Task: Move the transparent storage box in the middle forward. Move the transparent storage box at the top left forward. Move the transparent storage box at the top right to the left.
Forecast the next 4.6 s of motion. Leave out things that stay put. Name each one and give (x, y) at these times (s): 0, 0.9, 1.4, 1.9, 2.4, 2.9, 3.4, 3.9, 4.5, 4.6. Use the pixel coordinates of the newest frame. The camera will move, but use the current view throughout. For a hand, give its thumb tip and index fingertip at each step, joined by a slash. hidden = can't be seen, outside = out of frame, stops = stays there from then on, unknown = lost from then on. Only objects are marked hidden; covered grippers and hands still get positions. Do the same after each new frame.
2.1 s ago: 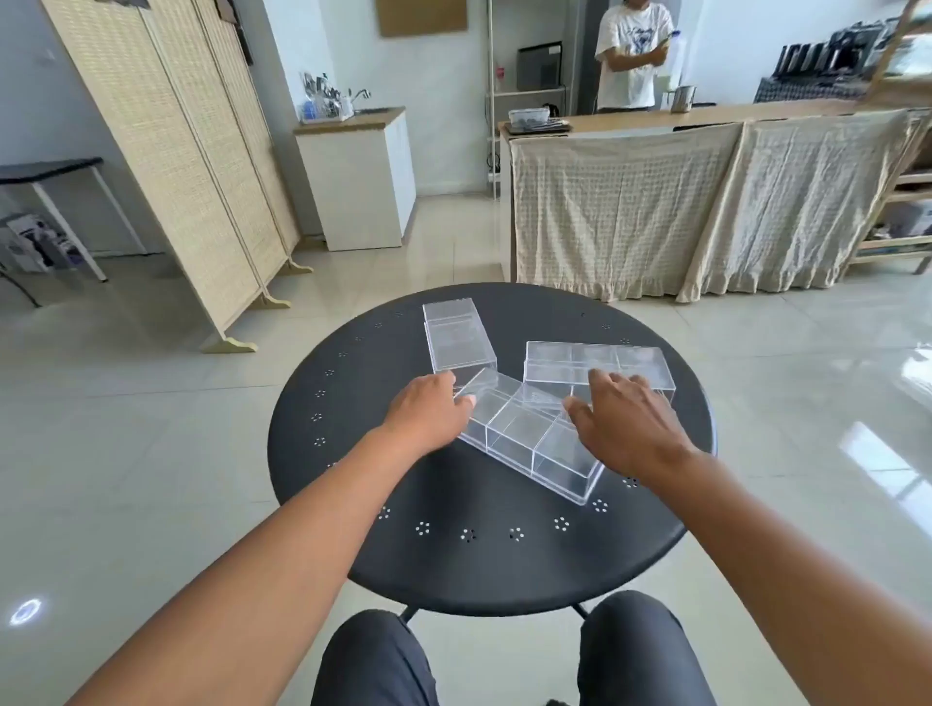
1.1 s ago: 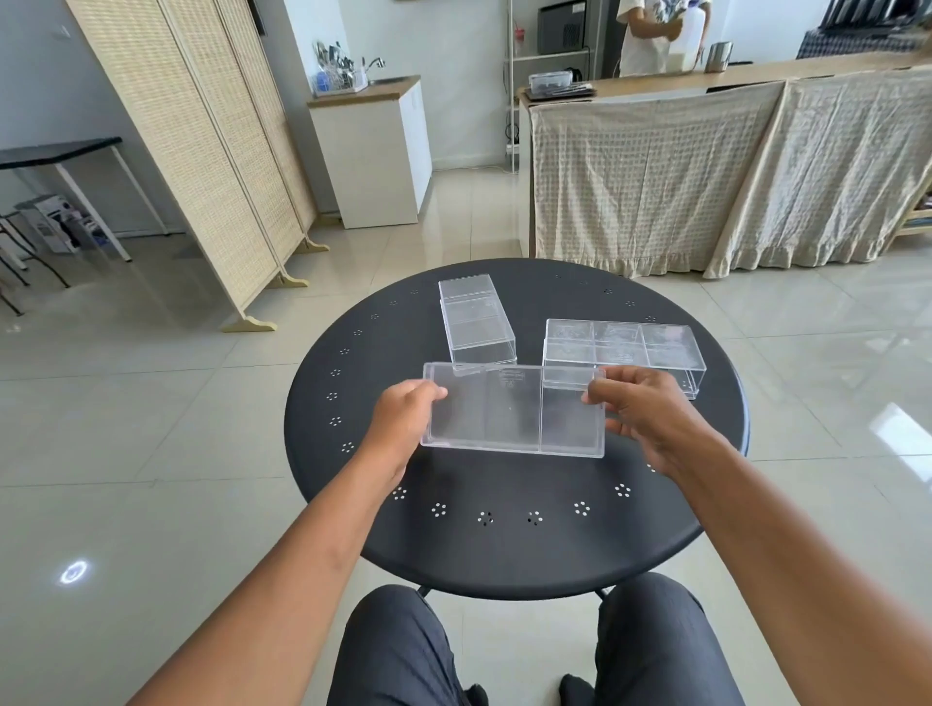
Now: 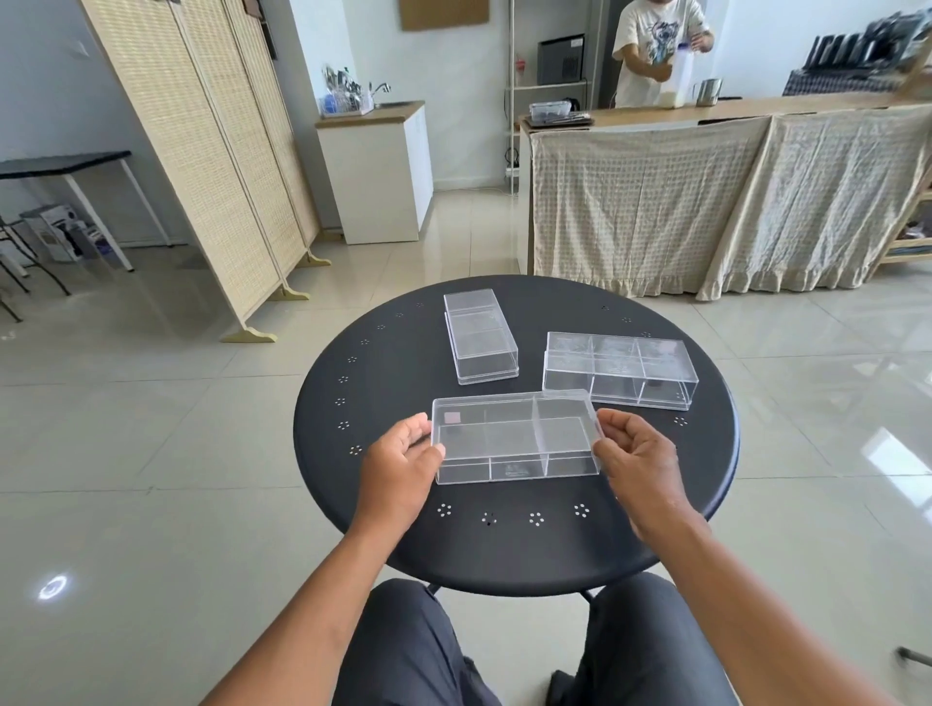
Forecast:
clear plastic compartment box: (481, 336) (482, 329) (466, 332) (447, 321) (445, 351) stops
clear plastic compartment box: (619, 368) (619, 368) (619, 368) (619, 368) (619, 368) (619, 368) (634, 365) (626, 321) (616, 345) (614, 353)
left hand: (436, 448)/(430, 419) (447, 309)/(446, 306) (422, 334)/(417, 339) (404, 351)/(387, 318) (395, 359)/(389, 352) (447, 335)/(446, 312) (573, 355)/(566, 354) (565, 316)/(567, 305) (557, 323)/(553, 324) (552, 341)/(554, 334)
right hand: (592, 446)/(587, 419) (502, 330)/(522, 339) (506, 332)/(516, 329) (503, 317)/(501, 308) (513, 350)/(507, 341) (602, 312)/(608, 300) (696, 366)/(713, 390) (686, 340)/(690, 320) (689, 330)/(696, 329) (687, 345)/(691, 336)

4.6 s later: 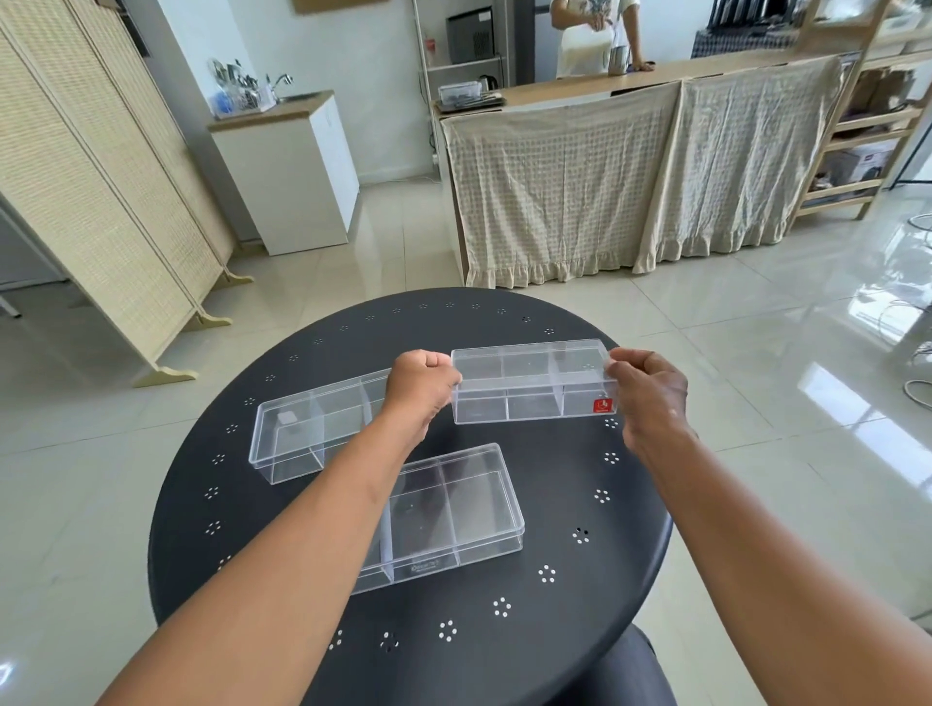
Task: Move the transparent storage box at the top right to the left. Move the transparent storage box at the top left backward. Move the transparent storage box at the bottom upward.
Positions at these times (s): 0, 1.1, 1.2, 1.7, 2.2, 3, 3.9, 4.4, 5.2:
clear plastic compartment box: (433, 515) (433, 515) (433, 515) (433, 515) (433, 515) (433, 515) (391, 504) (293, 407) (314, 389)
clear plastic compartment box: (320, 424) (320, 424) (320, 424) (295, 365) (302, 342) stops
left hand: (456, 383)/(455, 377) (219, 440)/(230, 437) (232, 452)/(232, 456) (225, 382)/(225, 393) (239, 360)/(247, 363) (223, 425)/(238, 427) (268, 534)/(287, 550) (185, 422)/(199, 430) (231, 395)/(228, 404)
right hand: (608, 368)/(611, 357) (392, 382)/(412, 392) (392, 388)/(407, 397) (369, 349)/(372, 356) (363, 323)/(360, 327) (380, 330)/(380, 343) (466, 466)/(467, 500) (361, 368)/(369, 401) (371, 352)/(383, 377)

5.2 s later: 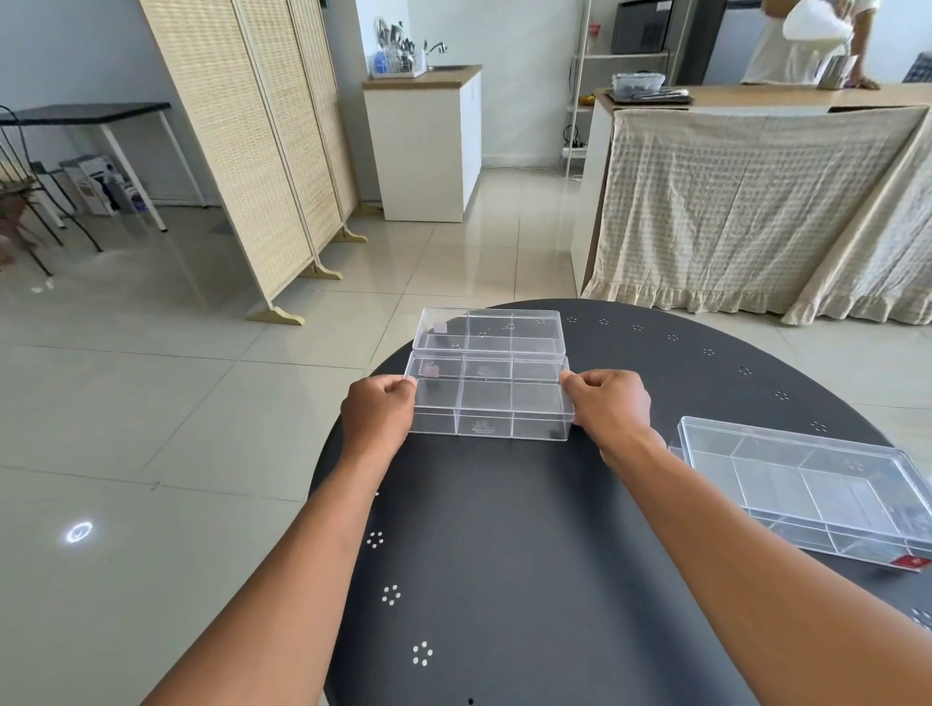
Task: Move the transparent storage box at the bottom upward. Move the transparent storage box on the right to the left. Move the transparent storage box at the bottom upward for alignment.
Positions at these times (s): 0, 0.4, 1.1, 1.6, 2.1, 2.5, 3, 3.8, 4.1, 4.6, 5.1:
clear plastic compartment box: (805, 489) (805, 489) (805, 489) (793, 487) (764, 515) (715, 556) (644, 528) (472, 467) (475, 457) stops
left hand: (405, 382)/(403, 392) (406, 375)/(403, 392) (550, 447)/(562, 461) (725, 497)/(712, 531) (688, 491)/(693, 510) (647, 554)/(589, 584) (544, 528)/(547, 544) (397, 444)/(395, 448) (390, 443)/(398, 448) (397, 438)/(401, 430) (394, 427)/(394, 401)
right hand: (570, 371)/(572, 403) (565, 367)/(571, 399) (852, 389)/(837, 418) outside (873, 588)/(870, 528) (828, 500)/(838, 485) (789, 527)/(816, 585) (570, 449)/(595, 495) (571, 434)/(591, 485) (574, 438)/(563, 443) (569, 438)/(557, 445)

